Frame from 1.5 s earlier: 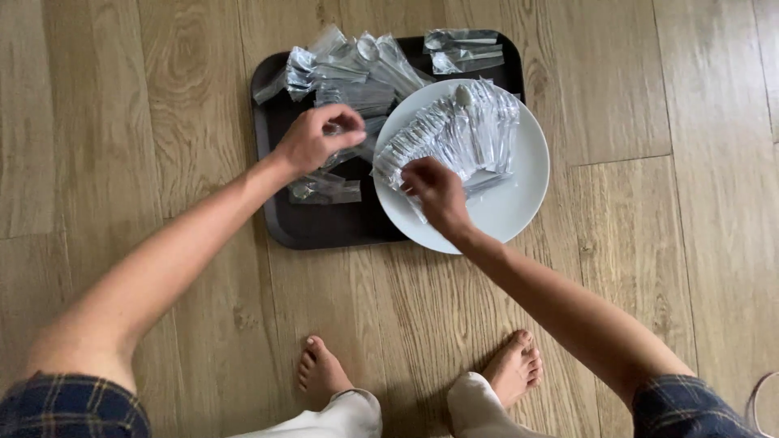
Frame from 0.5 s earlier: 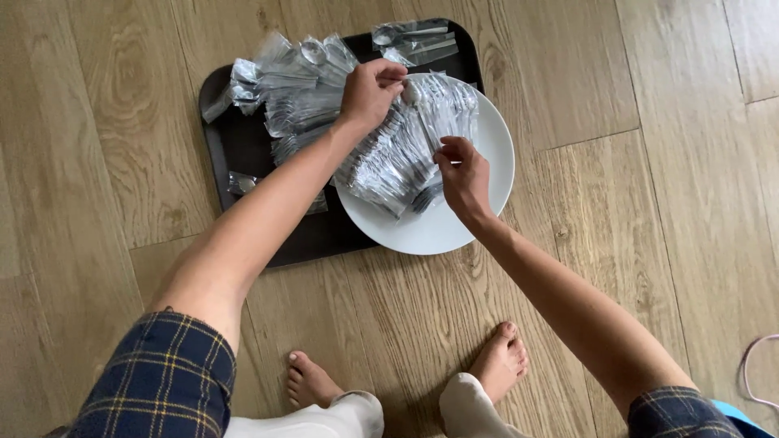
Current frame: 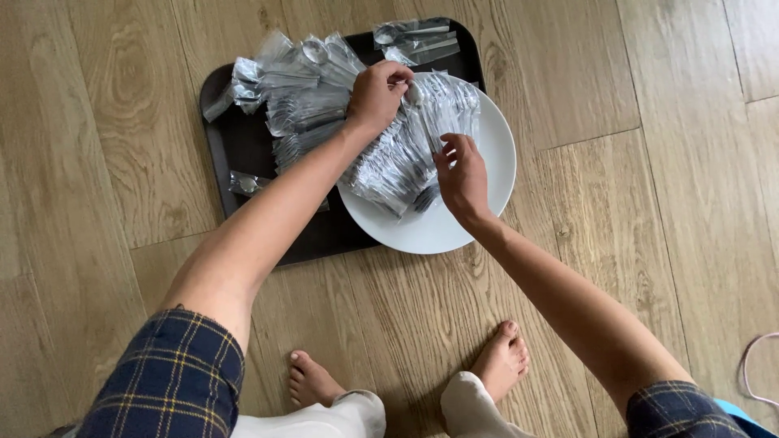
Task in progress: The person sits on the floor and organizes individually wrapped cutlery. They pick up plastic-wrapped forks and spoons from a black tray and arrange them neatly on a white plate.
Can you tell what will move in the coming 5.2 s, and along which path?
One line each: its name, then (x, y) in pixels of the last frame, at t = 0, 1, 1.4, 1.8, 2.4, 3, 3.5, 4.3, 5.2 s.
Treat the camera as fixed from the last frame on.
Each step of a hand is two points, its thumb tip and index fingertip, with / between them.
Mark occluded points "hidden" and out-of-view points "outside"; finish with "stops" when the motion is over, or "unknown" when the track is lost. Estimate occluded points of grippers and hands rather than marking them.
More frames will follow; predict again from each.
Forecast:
plastic-wrapped metal spoon: (424, 119) (423, 121) (427, 122) (411, 128) stops
plastic-wrapped metal spoon: hidden hidden hidden hidden (268, 220) (230, 213) (227, 154) (352, 159) (373, 146)
left hand: (406, 84)/(412, 77) (411, 93)/(413, 78) (408, 87)/(411, 75) (385, 92)/(398, 85) (274, 225)/(270, 200) (256, 207)/(263, 200) (225, 110)/(223, 110) (369, 96)/(371, 84) (391, 123)/(393, 98)
right hand: (437, 151)/(441, 140) (436, 160)/(450, 146) (439, 156)/(450, 143) (438, 167)/(433, 143) (320, 202)/(323, 195) (272, 214)/(275, 208) (308, 157)/(311, 167) (379, 104)/(383, 100) (412, 82)/(415, 85)

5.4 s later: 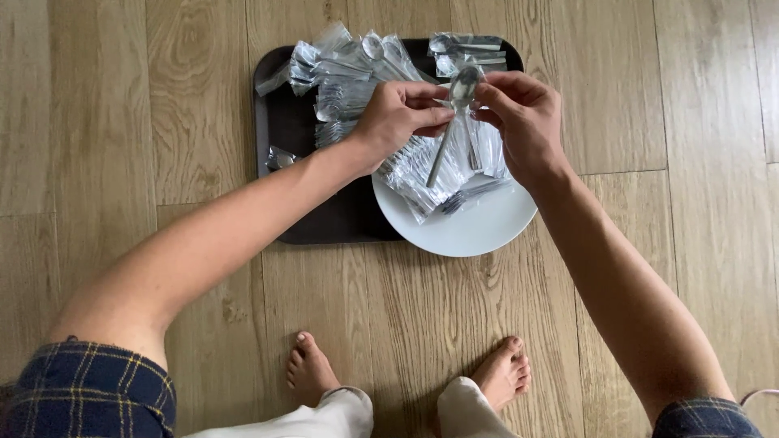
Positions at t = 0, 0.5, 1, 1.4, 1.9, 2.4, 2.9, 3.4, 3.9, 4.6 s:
plastic-wrapped metal spoon: (449, 125) (443, 129) (447, 134) (440, 100) (437, 101) (441, 100) (440, 99) (441, 98) (434, 102) (430, 106)
left hand: (454, 115)/(456, 96) (442, 106)/(450, 104) (446, 112)/(452, 110) (428, 88)/(432, 76) (428, 103)/(426, 75) (439, 111)/(432, 74) (439, 125)/(431, 71) (435, 131)/(427, 70) (433, 130)/(422, 89) (431, 135)/(430, 106)
right hand: (479, 85)/(477, 82) (475, 89)/(475, 89) (481, 85)/(477, 89) (438, 147)/(443, 145) (433, 163)/(439, 137) (436, 169)/(440, 131) (439, 165)/(443, 132) (435, 165)/(442, 121) (435, 165)/(447, 114) (437, 165)/(452, 122)

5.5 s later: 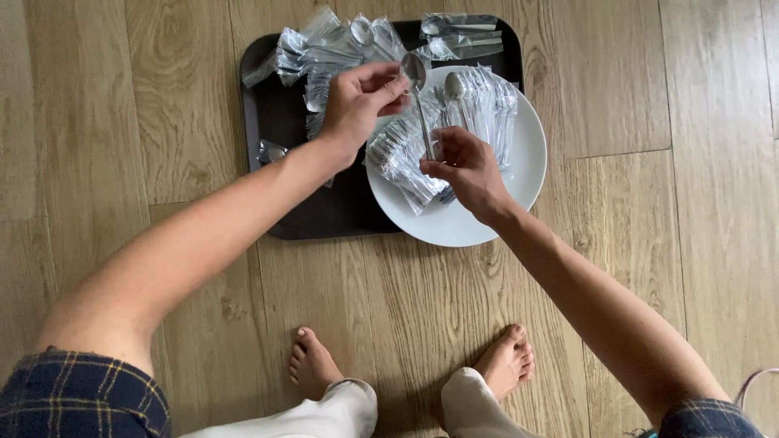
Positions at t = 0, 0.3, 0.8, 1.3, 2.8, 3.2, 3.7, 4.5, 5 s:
plastic-wrapped metal spoon: (420, 106) (419, 113) (426, 121) (435, 104) (456, 114) (466, 109) stops
left hand: (406, 85)/(407, 69) (407, 92)/(405, 81) (400, 86)/(400, 80) (398, 73)/(404, 75) (435, 82)/(440, 75) (443, 77)/(448, 72) (448, 80)/(448, 71) (447, 84)/(448, 72) (441, 85)/(442, 73)
right hand: (421, 165)/(428, 142) (421, 159)/(426, 162) (440, 158)/(437, 155) (458, 136)/(453, 133) (461, 150)/(469, 153) (480, 143)/(487, 136) (477, 143)/(485, 134) (473, 147)/(484, 138) (473, 154)/(491, 138)

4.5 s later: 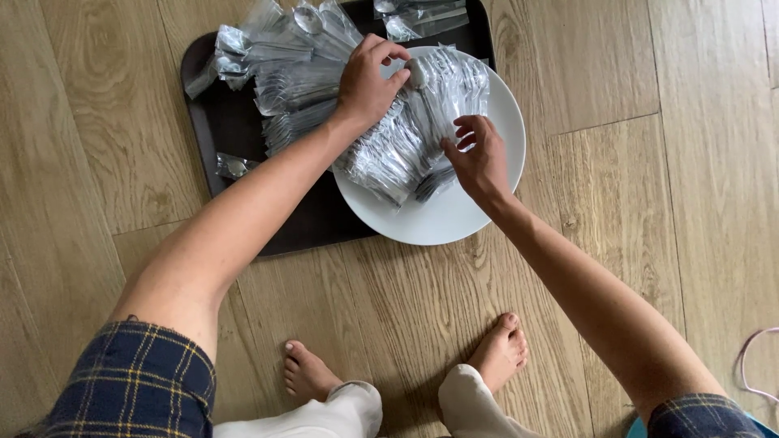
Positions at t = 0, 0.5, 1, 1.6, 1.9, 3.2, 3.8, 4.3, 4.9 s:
plastic-wrapped metal spoon: (237, 167) (237, 167) (237, 167) (237, 167) (237, 167) (339, 157) (393, 148) (411, 163) (398, 138)
left hand: (408, 72)/(406, 58) (400, 74)/(400, 60) (349, 97)/(350, 88) (305, 132)/(301, 122) (287, 178)/(284, 146) (302, 159)/(301, 125) (354, 126)/(348, 101) (382, 135)/(389, 122) (368, 111)/(373, 97)
right hand: (442, 140)/(454, 128) (442, 148)/(460, 128) (461, 148)/(467, 123) (452, 152)/(462, 130) (433, 151)/(427, 134) (365, 166)/(364, 152) (397, 162)/(402, 159) (415, 149)/(415, 145) (412, 181)/(412, 179)

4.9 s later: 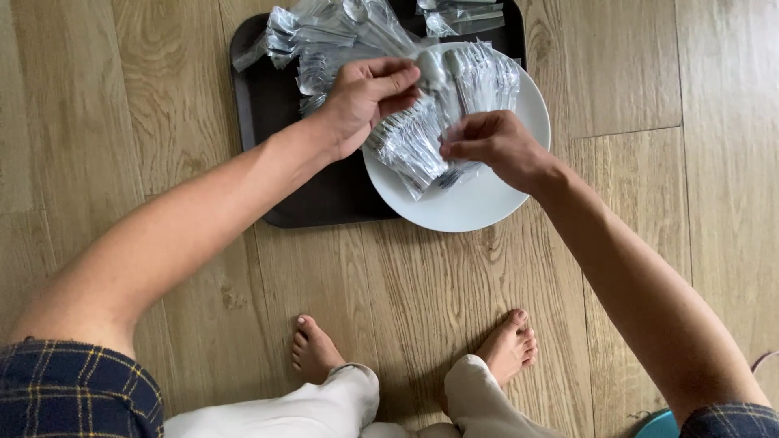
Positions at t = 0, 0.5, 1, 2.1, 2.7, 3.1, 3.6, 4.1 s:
plastic-wrapped metal spoon: (441, 105) (428, 96) (423, 83) (422, 79) (412, 96) (420, 108) (450, 96) (465, 90)
left hand: (414, 79)/(419, 70) (413, 68)/(419, 74) (401, 58)/(408, 69) (381, 33)/(393, 31) (379, 42)/(377, 43) (394, 50)/(386, 50) (423, 58)/(424, 49) (443, 52)/(446, 51)
right hand: (446, 152)/(446, 151) (443, 156)/(441, 139) (450, 143)/(448, 114) (451, 138)/(457, 118) (448, 147)/(452, 133) (452, 157)/(448, 150) (464, 138)/(463, 137) (473, 135)/(478, 132)

